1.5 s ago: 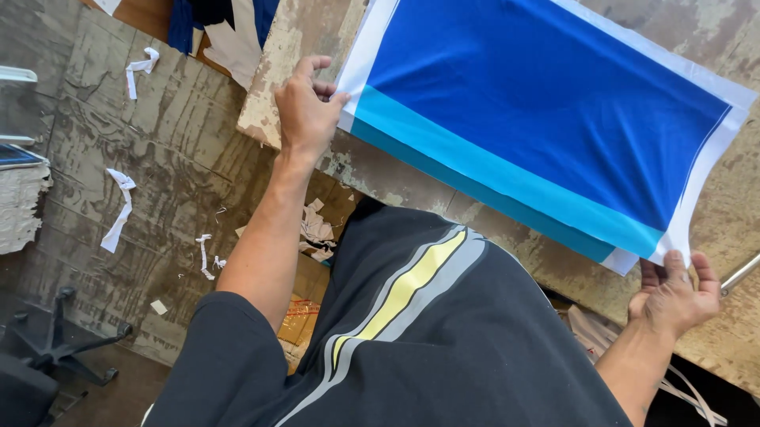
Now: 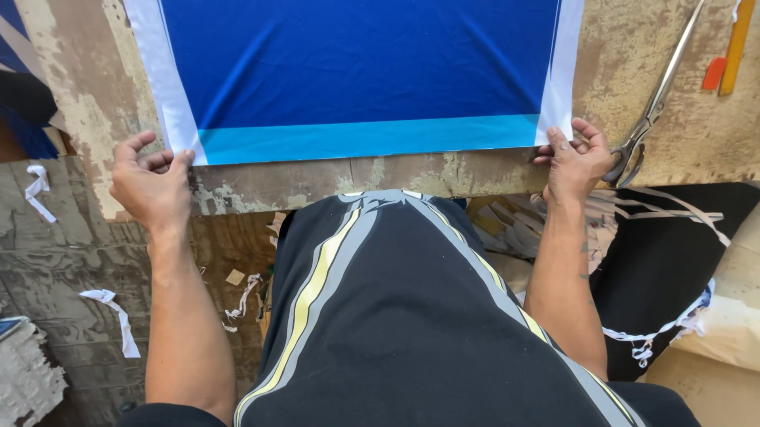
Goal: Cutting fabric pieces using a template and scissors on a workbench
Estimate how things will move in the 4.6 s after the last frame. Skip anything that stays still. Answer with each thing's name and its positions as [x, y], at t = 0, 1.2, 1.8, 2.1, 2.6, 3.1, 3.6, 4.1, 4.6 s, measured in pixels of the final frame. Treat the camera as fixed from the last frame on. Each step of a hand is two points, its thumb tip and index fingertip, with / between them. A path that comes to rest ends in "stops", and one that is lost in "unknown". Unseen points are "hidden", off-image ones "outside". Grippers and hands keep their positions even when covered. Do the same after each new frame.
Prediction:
blue fabric panel with white border: [362, 65] [381, 78] stops
blue sleeve template with turquoise cuff: hidden hidden outside outside outside outside outside outside [389, 52]
left hand: [191, 150]/[154, 136] [275, 66]/[223, 4] outside outside outside outside outside [258, 84]/[270, 72] [273, 137]/[282, 132]
right hand: [551, 127]/[572, 123] [488, 43]/outside outside outside outside outside outside [512, 67]/[509, 54] [494, 118]/[508, 105]

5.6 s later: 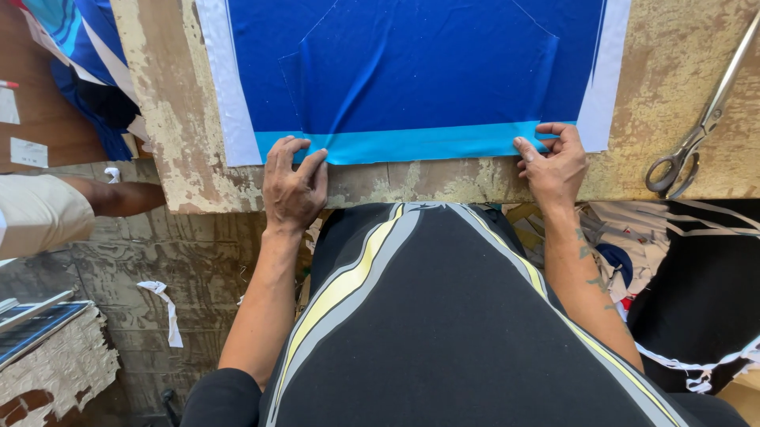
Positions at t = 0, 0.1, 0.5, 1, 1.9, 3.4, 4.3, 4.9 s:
blue sleeve template with turquoise cuff: [422, 77] [424, 71] [430, 80] [415, 78] [424, 76] [442, 67] [586, 133] [586, 133]
large metal scissors: [707, 121] [707, 121] [707, 121] [707, 121] [707, 121] [707, 121] [694, 146] [627, 214]
left hand: [323, 158]/[323, 152] [317, 149]/[313, 141] [282, 62]/[280, 53] [283, 70]/[276, 68] [320, 162]/[304, 172] [297, 112]/[293, 90] [390, 145]/[401, 119] [522, 184]/[519, 154]
right hand: [519, 137]/[541, 131] [529, 126]/[550, 122] [550, 47]/[566, 49] [546, 59]/[568, 60] [542, 59]/[564, 46] [524, 135]/[576, 77] [675, 170]/[699, 164] [686, 252]/[683, 213]

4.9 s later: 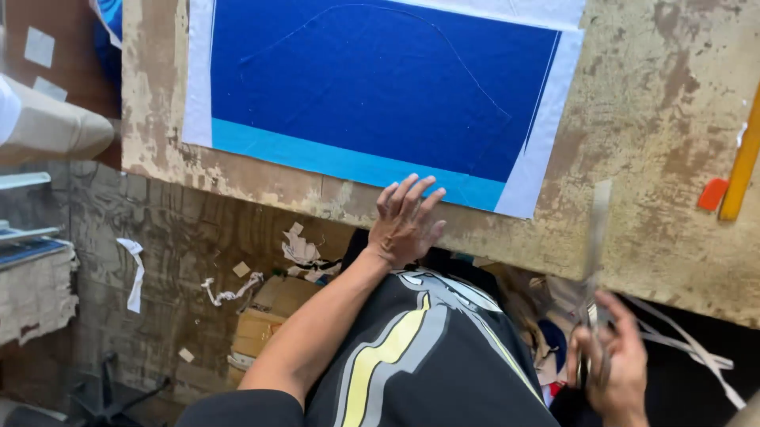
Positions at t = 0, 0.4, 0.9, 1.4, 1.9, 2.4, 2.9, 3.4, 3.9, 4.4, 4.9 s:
large metal scissors: [590, 297] [529, 284] [511, 262] [509, 259] [510, 260] [518, 265] [501, 284] [427, 280] [420, 236] [422, 225] [423, 215]
left hand: [444, 219]/[443, 188] [451, 221]/[444, 189] [452, 219]/[445, 188] [452, 219]/[444, 187] [452, 219]/[445, 187] [449, 217]/[447, 185] [456, 211]/[438, 185] [451, 186]/[434, 180] [443, 175]/[438, 173] stops
right hand: [581, 327]/[595, 290] [547, 349]/[548, 298] [524, 328]/[528, 276] [519, 319]/[526, 273] [518, 315]/[523, 272] [517, 313]/[523, 272] [517, 320]/[508, 300] [401, 334]/[425, 307] [377, 280]/[411, 262] [378, 260]/[417, 249] [380, 249]/[418, 242]

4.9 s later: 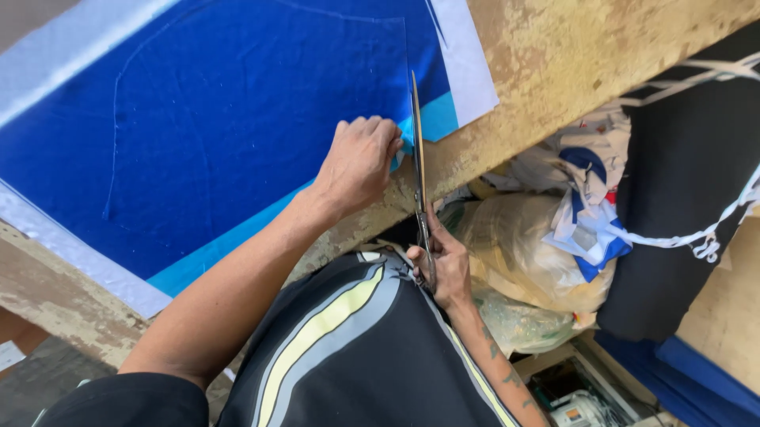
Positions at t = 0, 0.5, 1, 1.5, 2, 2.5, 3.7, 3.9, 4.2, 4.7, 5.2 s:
large metal scissors: [420, 202] [421, 174] [422, 132] [534, 63] [501, 10] [513, 12] [444, 50] [441, 48] [410, 32] outside outside
left hand: [404, 141]/[393, 142] [400, 142]/[391, 148] [404, 143]/[392, 148] [450, 126]/[453, 96] [384, 95]/[365, 92] [396, 97]/[372, 94] [395, 104]/[370, 98] [393, 104]/[367, 99] [391, 107]/[365, 99] [388, 107]/[362, 96] [384, 108]/[360, 99]
right hand: [405, 252]/[426, 209] [402, 220]/[421, 185] [411, 182]/[424, 154] [591, 103]/[549, 56] [581, 20]/outside [589, 28]/outside [497, 105]/[467, 47] [496, 105]/[468, 44] [472, 87]/[440, 38] [463, 21]/outside [446, 1]/outside

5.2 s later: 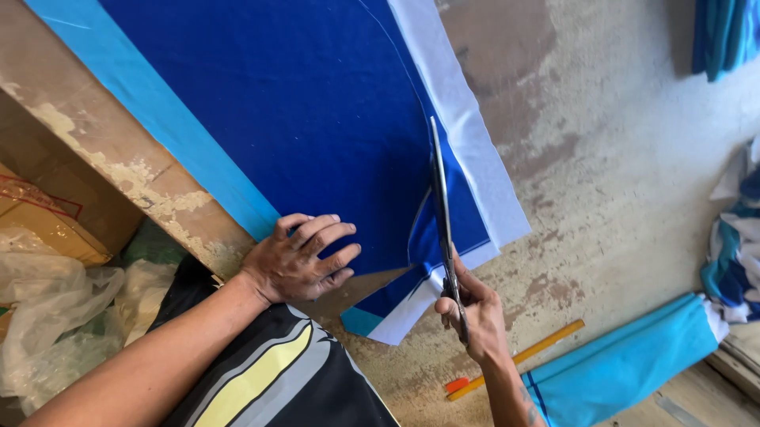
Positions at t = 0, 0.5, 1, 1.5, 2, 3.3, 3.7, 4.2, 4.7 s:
large metal scissors: [446, 237] [457, 222] [465, 191] [471, 166] [486, 128] [435, 52] [379, 39] [329, 24] outside
left hand: [355, 268]/[361, 245] [354, 270]/[360, 251] [351, 265]/[356, 248] [355, 274]/[358, 246] [329, 198]/[362, 152] [333, 176]/[350, 147] [330, 179]/[349, 145] [338, 181]/[352, 144] [342, 185]/[357, 149]
right hand: [433, 302]/[448, 254] [449, 289]/[459, 233] [462, 259]/[478, 200] [482, 251]/[493, 162] [523, 191]/[503, 130] [475, 132]/[452, 37] [409, 127]/[398, 27] [356, 131]/[351, 22] [283, 100]/[304, 12]

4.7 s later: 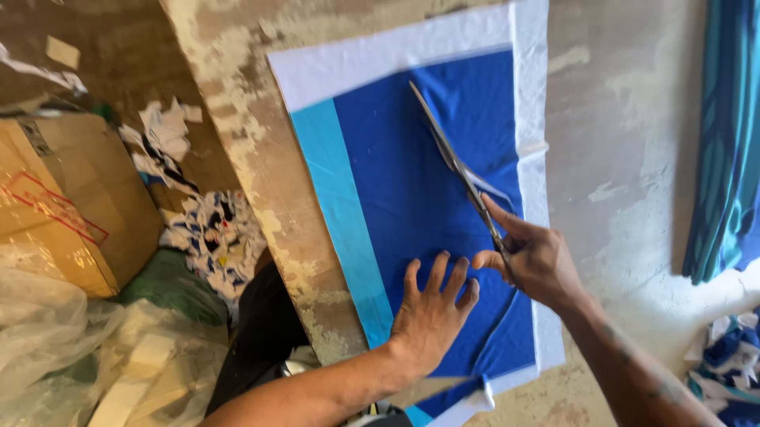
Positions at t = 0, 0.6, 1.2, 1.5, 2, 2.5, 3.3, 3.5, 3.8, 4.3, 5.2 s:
large metal scissors: [465, 180] [442, 161] outside outside outside [199, 340] [195, 115] [199, 123] [196, 113] [202, 118] [195, 116]
blue and white fabric offcut: hidden [519, 157] [535, 260] [560, 330] outside hidden hidden hidden hidden hidden hidden
left hand: [455, 306]/[473, 281] [453, 298]/[472, 277] [535, 180]/[496, 140] [539, 334]/[545, 279] outside [370, 115]/[384, 111] [325, 117]/[369, 121] stops
right hand: [474, 259]/[485, 198] [436, 222]/[450, 166] outside outside outside [76, 382]/[186, 357] [100, 47]/[168, 119] [101, 44]/[172, 125] [115, 76]/[169, 119] [114, 61]/[173, 118] [102, 62]/[166, 119]

